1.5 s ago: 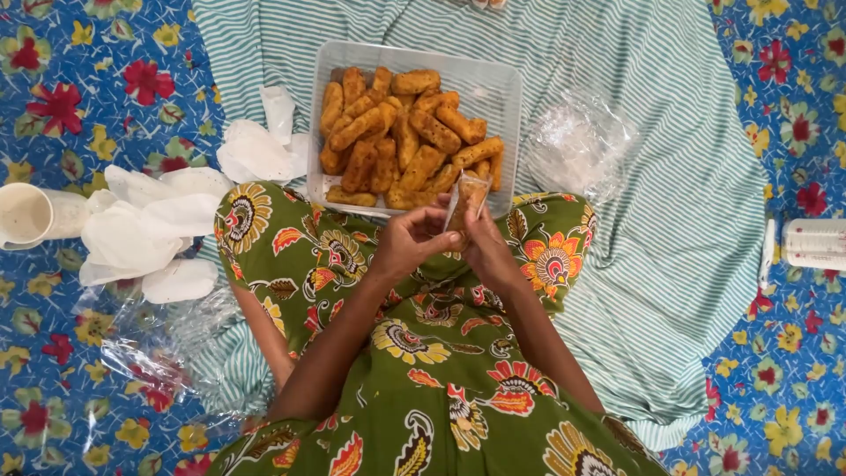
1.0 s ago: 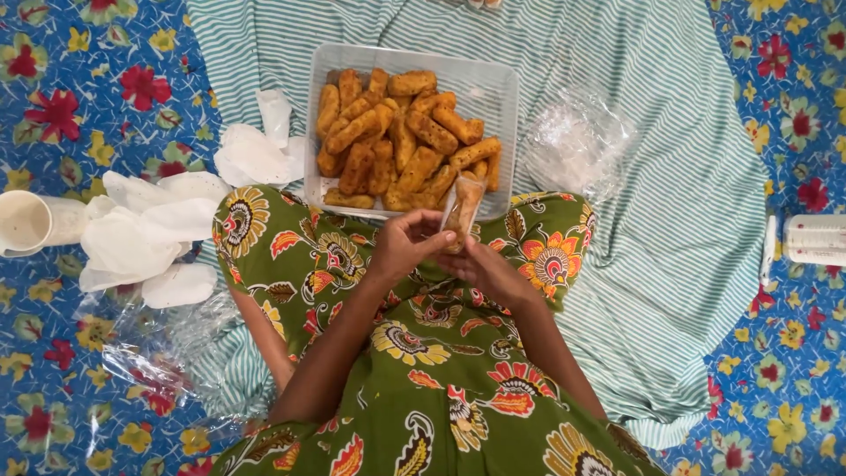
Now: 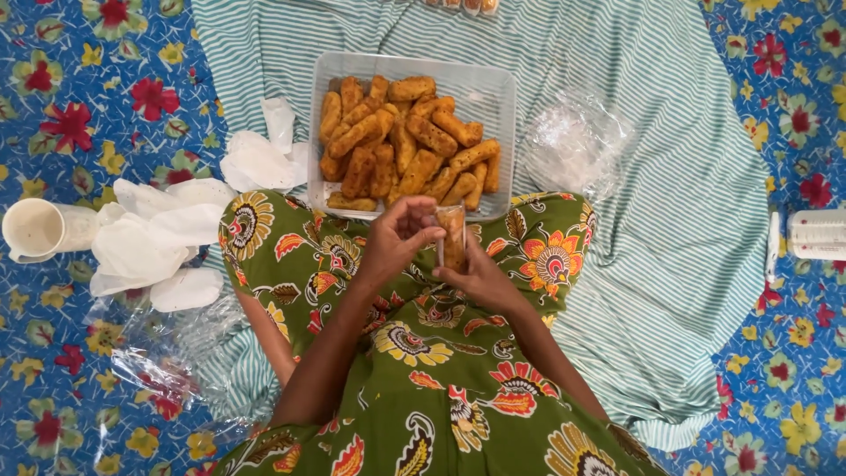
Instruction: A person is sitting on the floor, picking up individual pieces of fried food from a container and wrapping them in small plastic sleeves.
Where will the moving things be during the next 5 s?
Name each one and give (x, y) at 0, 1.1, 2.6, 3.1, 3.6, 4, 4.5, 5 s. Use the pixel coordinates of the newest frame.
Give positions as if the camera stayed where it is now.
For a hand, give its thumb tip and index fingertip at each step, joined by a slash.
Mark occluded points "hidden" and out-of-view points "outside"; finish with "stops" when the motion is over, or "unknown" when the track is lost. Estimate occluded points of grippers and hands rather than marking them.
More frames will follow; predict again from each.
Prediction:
fried snack in clear plastic sleeve: (452, 238) (445, 257) (447, 251) (449, 245) (455, 211) (451, 210) (446, 212) (437, 210)
left hand: (442, 232)/(432, 203) (422, 242)/(419, 236) (421, 232)/(422, 220) (410, 214)/(410, 213) (446, 250)/(437, 220) (448, 249)/(430, 217) (448, 253)/(432, 228) (440, 241)/(428, 212)
right hand: (440, 276)/(445, 233) (450, 298)/(441, 259) (453, 292)/(442, 249) (445, 283)/(443, 240) (450, 229)/(447, 203) (447, 227)/(449, 204) (442, 231)/(445, 211) (442, 234)/(448, 203)

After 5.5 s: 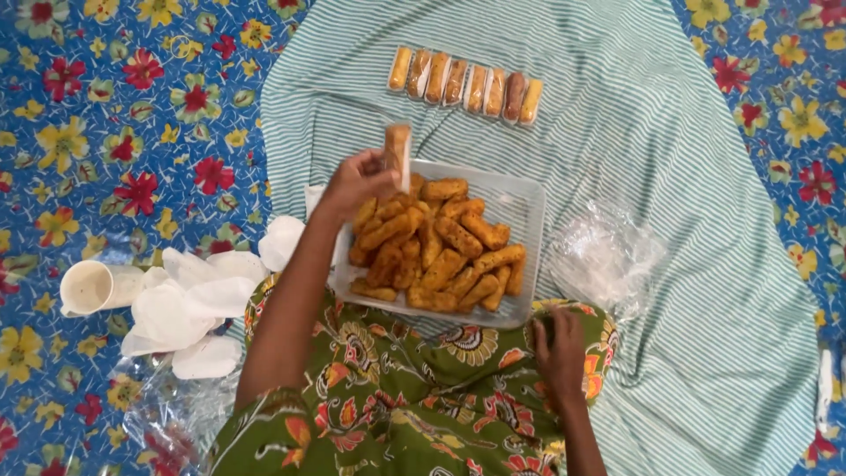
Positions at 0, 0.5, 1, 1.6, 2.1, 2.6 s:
fried snack in clear plastic sleeve: (397, 156) (396, 125) stops
left hand: (393, 177)/(390, 155) (397, 136)/(393, 132) (396, 135)/(389, 132) (394, 134)/(382, 126) (387, 193)/(375, 212) (430, 311)/(421, 276)
right hand: (535, 325)/(548, 303) (542, 326)/(544, 312) (544, 332)/(546, 316) (544, 330)/(547, 318) (544, 328)/(546, 315) (570, 321)/(562, 310)

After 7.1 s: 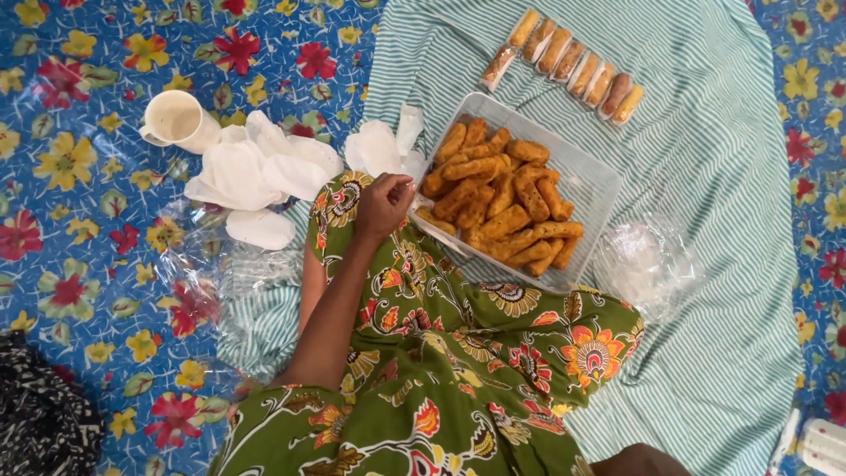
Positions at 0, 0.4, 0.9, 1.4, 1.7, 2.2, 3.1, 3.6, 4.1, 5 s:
white oval paper liner: hidden hidden hidden hidden hidden hidden hidden (368, 155) (370, 160) (404, 174)
left hand: (414, 188)/(410, 181) (542, 287)/(554, 277) outside outside outside outside (493, 240)/(498, 220) (356, 150)/(356, 147) (356, 149)/(354, 148) (386, 172)/(381, 165)
right hand: (623, 435)/(613, 403) (551, 261)/(589, 249) (572, 263)/(597, 258) (573, 263)/(600, 257) (574, 262)/(600, 256) (572, 263)/(599, 257) (560, 267)/(585, 258) (563, 265)/(586, 257) (563, 265)/(587, 258) (555, 270)/(582, 259)

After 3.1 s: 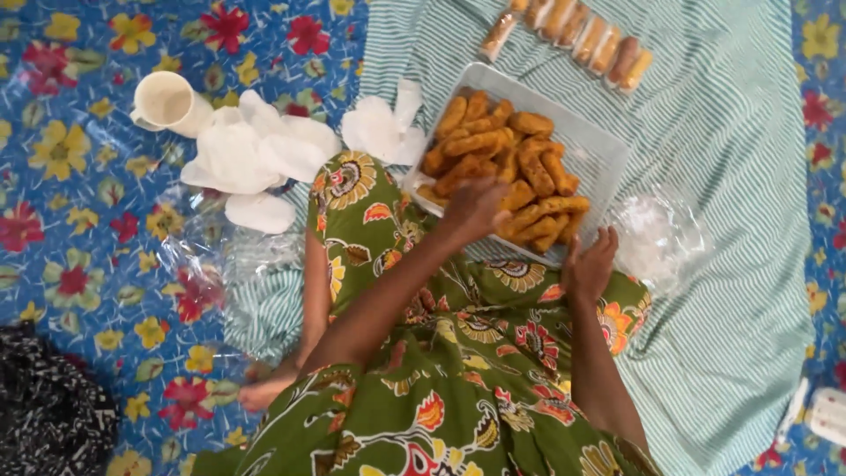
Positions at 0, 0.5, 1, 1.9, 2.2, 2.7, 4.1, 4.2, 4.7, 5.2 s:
white oval paper liner: hidden (371, 129) (374, 133) (409, 148) (489, 212) (504, 241) (504, 201) (508, 200) (518, 199) (518, 199)
left hand: (504, 214)/(509, 193) (358, 124)/(358, 120) (358, 122)/(356, 121) (391, 146)/(385, 139) (466, 201)/(461, 198) (478, 232)/(472, 227) (482, 196)/(472, 188) (489, 196)/(474, 189) (601, 284)/(618, 240) (560, 217)/(580, 220)
right hand: (574, 240)/(600, 230) (577, 238)/(601, 229) (577, 238)/(602, 230) (569, 243)/(597, 231) (518, 259)/(550, 240) (525, 256)/(540, 241) (562, 254)/(566, 248) (567, 254)/(567, 250) (607, 242)/(572, 215) (559, 242)/(583, 192)

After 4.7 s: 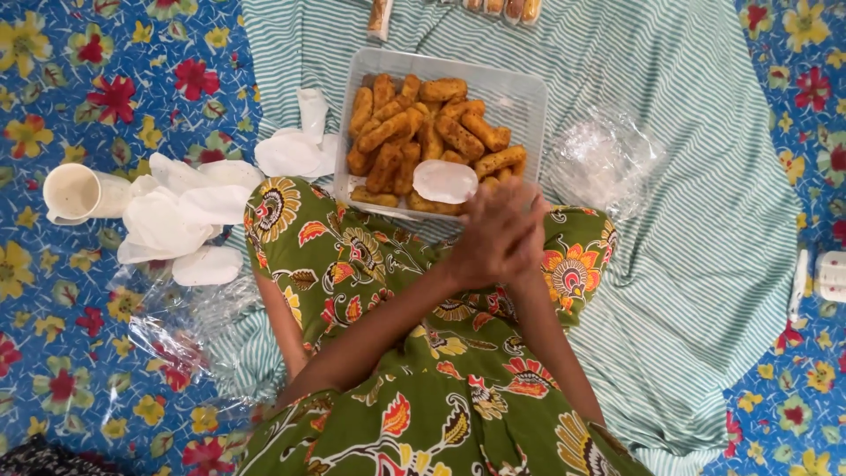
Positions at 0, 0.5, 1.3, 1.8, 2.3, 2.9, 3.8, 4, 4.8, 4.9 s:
golden fried snack piece: (443, 90) (443, 90) (443, 90) (443, 90) (443, 90) (450, 98) (458, 116) (457, 160) (450, 189) (449, 189)
left hand: (537, 248)/(542, 200) (487, 189)/(513, 184) (414, 159)/(416, 158) (429, 140)/(428, 135) (422, 109)/(420, 97) (429, 110)/(427, 91) (430, 137)/(433, 116) (426, 172)/(430, 156) (424, 196)/(430, 182) (423, 194)/(430, 181)
right hand: (542, 200)/(501, 182) (475, 224)/(491, 163) (521, 188)/(525, 167) (523, 168)/(524, 152) (490, 110)/(486, 102) (472, 86)/(468, 104) (486, 99)/(478, 114) (485, 145)/(477, 155) (474, 181)/(471, 188) (475, 183)/(470, 189)

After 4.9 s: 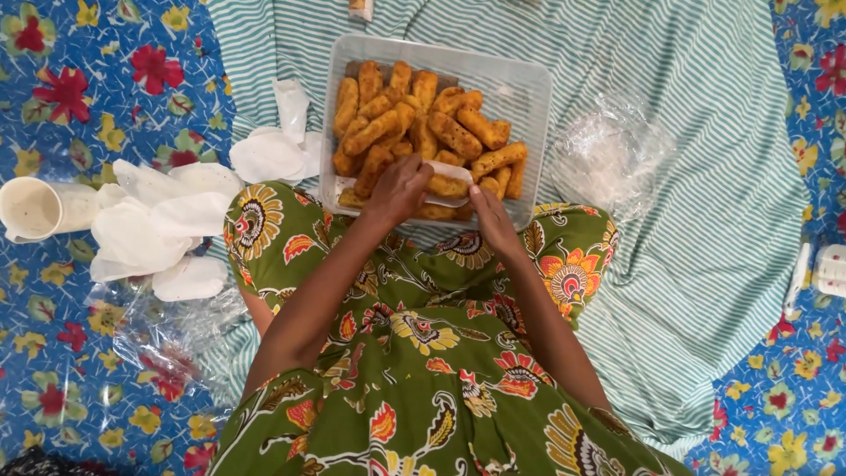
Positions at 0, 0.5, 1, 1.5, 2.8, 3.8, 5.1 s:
left hand: (418, 187)/(425, 174) (417, 190)/(424, 175) (419, 185)/(425, 172) (420, 189)/(422, 172) (432, 197)/(436, 161) (429, 197)/(432, 174) (426, 202)/(431, 183)
right hand: (473, 186)/(468, 188) (478, 184)/(468, 188) (478, 185)/(469, 188) (462, 199)/(474, 173) (452, 193)/(447, 169) (479, 195)/(484, 174) (466, 183)/(466, 185)

